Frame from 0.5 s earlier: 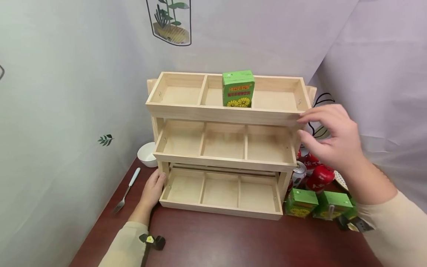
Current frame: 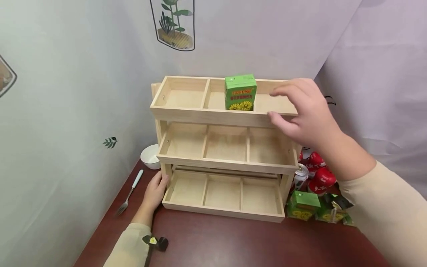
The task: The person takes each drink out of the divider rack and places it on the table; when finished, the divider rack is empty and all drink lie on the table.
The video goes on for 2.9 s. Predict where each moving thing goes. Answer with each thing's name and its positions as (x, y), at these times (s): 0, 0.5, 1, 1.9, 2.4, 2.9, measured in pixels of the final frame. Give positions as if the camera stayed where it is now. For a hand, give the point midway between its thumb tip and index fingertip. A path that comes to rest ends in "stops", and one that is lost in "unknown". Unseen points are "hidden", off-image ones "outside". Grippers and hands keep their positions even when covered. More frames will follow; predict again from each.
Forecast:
green drink carton: (240, 93) (241, 93) (241, 93) (241, 95) (251, 88) (282, 92)
right hand: (271, 102) (244, 85) (243, 84) (245, 90) (262, 83) (299, 87)

